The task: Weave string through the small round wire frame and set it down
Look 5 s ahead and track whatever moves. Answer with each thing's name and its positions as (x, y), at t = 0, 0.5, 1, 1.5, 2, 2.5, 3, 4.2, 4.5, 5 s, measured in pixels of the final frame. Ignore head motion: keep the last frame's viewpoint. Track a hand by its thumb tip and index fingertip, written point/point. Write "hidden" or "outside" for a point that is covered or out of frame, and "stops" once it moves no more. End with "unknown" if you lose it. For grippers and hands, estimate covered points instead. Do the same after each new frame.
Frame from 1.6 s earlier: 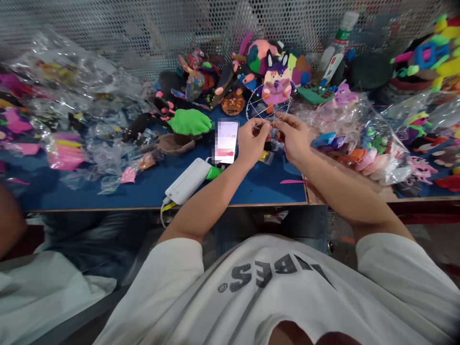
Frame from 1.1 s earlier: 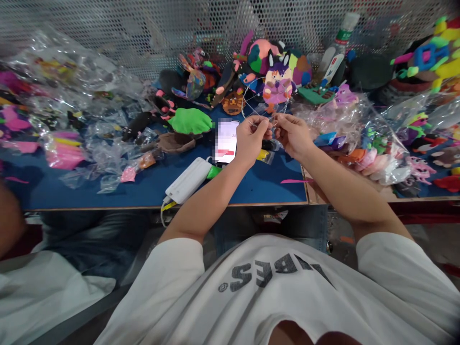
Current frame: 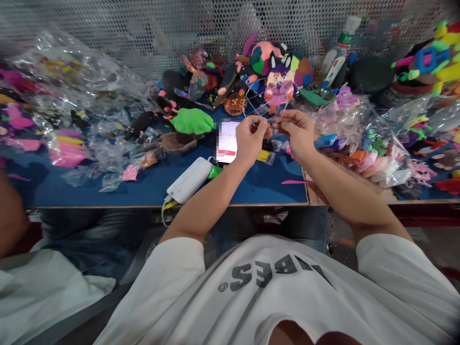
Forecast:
small round wire frame with white string: (265, 103) (272, 112) (271, 111) (272, 112) (275, 109) (273, 110) (276, 109) (278, 113) (276, 113) (272, 108)
right hand: (279, 116)/(280, 115) (281, 120)/(284, 117) (276, 122)/(280, 120) (279, 126)/(276, 128) (267, 149)/(270, 144) (274, 122)/(276, 136) (273, 126)/(278, 139) (272, 131)/(277, 140) (273, 137)/(276, 142) (275, 127)/(285, 134)

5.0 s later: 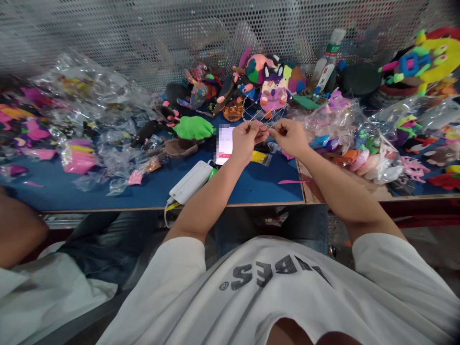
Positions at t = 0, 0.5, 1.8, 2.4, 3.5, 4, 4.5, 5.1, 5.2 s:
small round wire frame with white string: (265, 112) (265, 115) (268, 120) (262, 112) (271, 126) (264, 116) (264, 121) (270, 127) (270, 127)
left hand: (257, 116)/(261, 125) (268, 122)/(264, 131) (270, 126)/(271, 130) (267, 125)/(267, 130) (272, 129)/(272, 133) (264, 127)/(263, 134) (264, 123)/(266, 124) (269, 125)/(271, 129) (267, 124)/(269, 129)
right hand: (269, 130)/(279, 136) (268, 130)/(273, 135) (271, 128)/(274, 130) (269, 128)/(271, 132) (270, 132)/(277, 138) (267, 141)/(275, 144) (267, 127)/(279, 139) stops

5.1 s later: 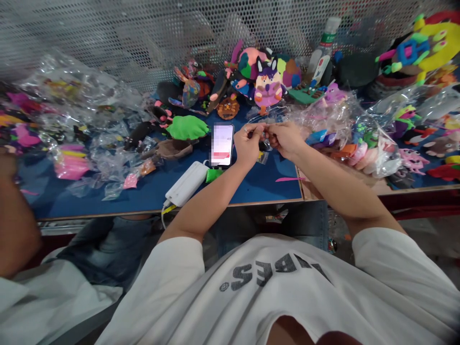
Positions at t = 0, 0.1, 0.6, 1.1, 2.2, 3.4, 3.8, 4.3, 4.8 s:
small round wire frame with white string: (264, 124) (265, 124) (257, 117) (254, 114) (267, 126) (261, 119) (265, 120) (256, 114) (257, 117)
left hand: (263, 122)/(266, 126) (262, 120)/(264, 125) (257, 120)/(260, 124) (254, 118)/(257, 123) (262, 122)/(263, 127) (261, 117)/(260, 119) (265, 126)/(265, 124) (265, 133)/(262, 131) (263, 127)/(260, 125)
right hand: (263, 126)/(271, 131) (263, 124)/(269, 128) (268, 118)/(269, 119) (277, 106)/(268, 122) (267, 130)/(271, 141) (267, 121)/(268, 131) (265, 127)/(267, 135) (265, 139)/(268, 133) (264, 119)/(271, 131)

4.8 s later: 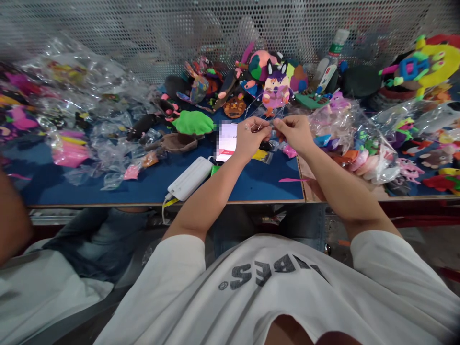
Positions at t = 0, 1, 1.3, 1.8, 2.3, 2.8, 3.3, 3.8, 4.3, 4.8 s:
left hand: (271, 127)/(268, 126) (268, 119)/(264, 125) (267, 117)/(263, 124) (265, 116)/(262, 123) (267, 117)/(263, 124) (266, 117)/(263, 124) (269, 119)/(266, 128) (261, 115)/(260, 124) stops
right hand: (274, 120)/(278, 132) (272, 127)/(277, 124) (273, 125)/(280, 127) (275, 122)/(275, 126) (268, 135)/(272, 137) (270, 127)/(277, 136) (270, 132)/(274, 133) (270, 130)/(276, 130) (279, 124)/(276, 129) (268, 137)/(271, 133)

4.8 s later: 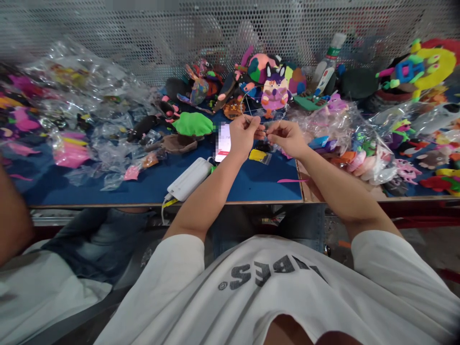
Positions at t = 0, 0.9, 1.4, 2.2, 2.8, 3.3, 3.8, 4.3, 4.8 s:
small round wire frame with white string: (264, 110) (274, 119) (264, 112) (268, 113) (260, 110) (271, 117) (263, 113) (272, 124) (263, 112)
left hand: (260, 114)/(257, 123) (267, 122)/(267, 126) (260, 115)/(260, 125) (261, 117)/(262, 123) (256, 111)/(257, 121) (264, 119)/(266, 124) (257, 113)/(260, 122) (267, 124)/(268, 127) (256, 112)/(258, 121)
right hand: (267, 138)/(269, 134) (270, 130)/(274, 132) (269, 128)/(273, 130) (273, 133)/(270, 136) (266, 132)/(269, 129) (269, 122)/(272, 134) (272, 125)/(272, 130) (271, 128)/(274, 134) (270, 125)/(270, 133)

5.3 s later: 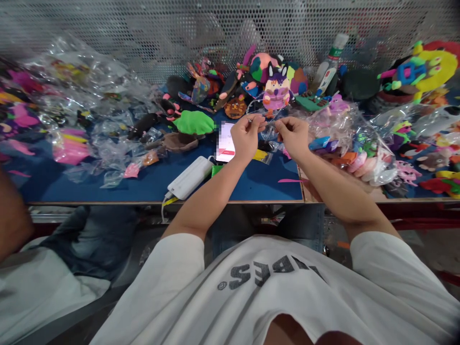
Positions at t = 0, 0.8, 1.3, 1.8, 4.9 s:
small round wire frame with white string: (267, 117) (273, 119) (265, 112) (257, 114) (280, 128)
left hand: (261, 112)/(263, 117) (269, 121)/(271, 124) (261, 116)/(265, 122) (260, 113)/(254, 111) (216, 121)/(211, 118)
right hand: (276, 118)/(278, 129) (278, 124)/(280, 130) (280, 112)/(282, 122) (306, 106)/(308, 118) (299, 119)/(294, 130)

